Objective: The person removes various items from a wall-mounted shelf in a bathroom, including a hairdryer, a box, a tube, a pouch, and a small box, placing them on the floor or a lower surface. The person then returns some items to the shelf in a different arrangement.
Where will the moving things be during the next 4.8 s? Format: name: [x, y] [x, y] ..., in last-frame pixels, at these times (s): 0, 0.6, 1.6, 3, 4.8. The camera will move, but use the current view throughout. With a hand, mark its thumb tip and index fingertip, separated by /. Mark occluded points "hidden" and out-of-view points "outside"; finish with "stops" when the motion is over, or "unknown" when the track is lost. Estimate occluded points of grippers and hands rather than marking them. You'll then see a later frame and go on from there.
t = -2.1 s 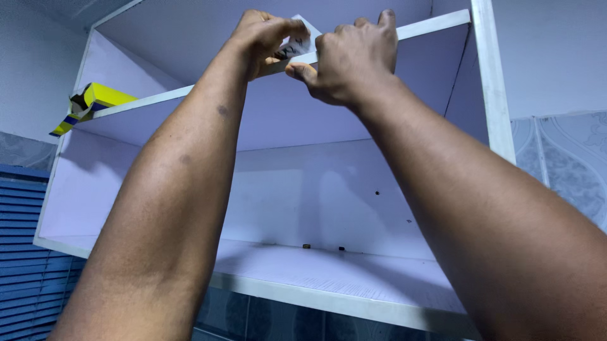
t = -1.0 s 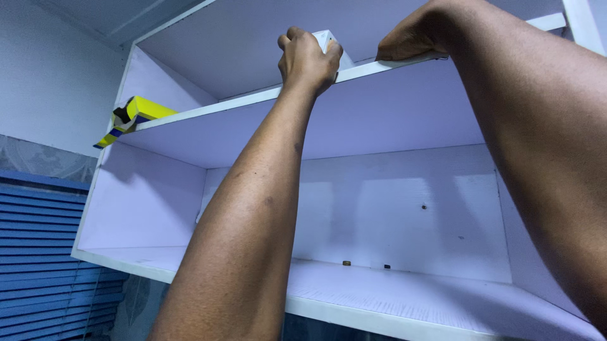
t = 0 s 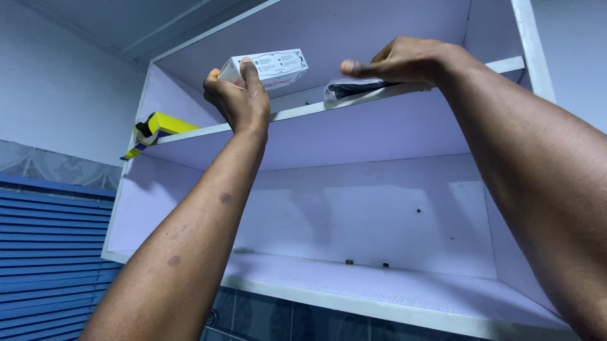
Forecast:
white Euthymol toothpaste box: [267, 70] [272, 75] [291, 151] [366, 294] [338, 293]
dark item in clear plastic bag: [358, 90] [350, 61] [359, 79] [436, 310] [439, 285]
left hand: [245, 62]/[214, 71] [255, 68]/[218, 73] [257, 128]/[239, 131] [378, 276]/[338, 239] [314, 218]/[297, 242]
right hand: [348, 77]/[377, 70] [364, 71]/[380, 64] [398, 59]/[389, 94] [457, 339]/[444, 326] unknown

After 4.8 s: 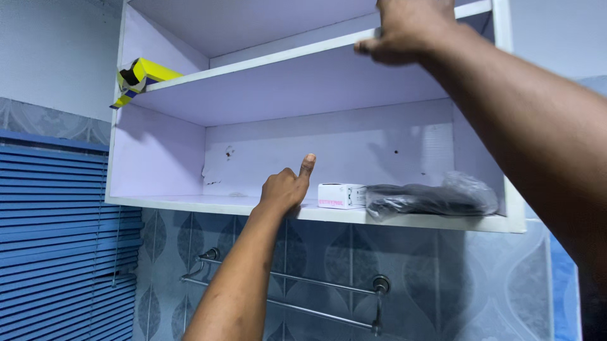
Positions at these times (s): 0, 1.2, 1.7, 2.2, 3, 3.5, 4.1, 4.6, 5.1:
left hand: [313, 159]/[295, 185] [307, 205]/[274, 192] [315, 198]/[285, 195] [311, 200]/[282, 202] [303, 201]/[275, 200] [315, 189]/[266, 152] [298, 197]/[254, 160] [263, 137]/[220, 114] [240, 40]/[226, 65]

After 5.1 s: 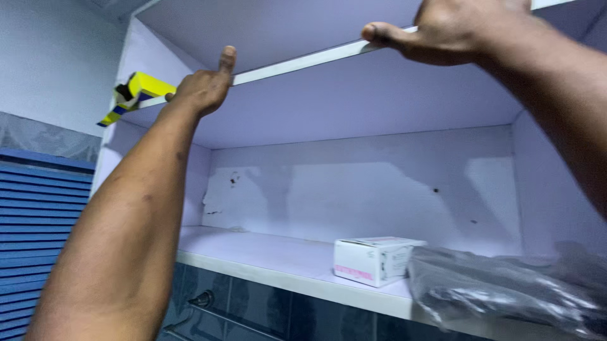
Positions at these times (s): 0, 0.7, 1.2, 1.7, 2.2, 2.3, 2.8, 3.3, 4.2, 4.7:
white Euthymol toothpaste box: [375, 260] [375, 260] [375, 260] [383, 245] [315, 165] [285, 123] [202, 69] [179, 87] [199, 94] [197, 82]
left hand: [228, 51]/[221, 80] [336, 22]/[317, 54] [382, 37]/[368, 55] [374, 268]/[352, 208] [285, 202]/[277, 153] [266, 167]/[246, 122] [204, 82]/[171, 56] [180, 91]/[154, 78] [209, 131]/[220, 89] [198, 114]/[214, 94]
right hand: [370, 37]/[428, 43] [359, 55]/[420, 69] [375, 49]/[413, 72] [368, 41]/[408, 63] [360, 85]/[388, 50] [359, 90]/[389, 54] [356, 104]/[377, 57] [347, 115]/[367, 58] [348, 114]/[371, 61] [345, 108]/[374, 53]

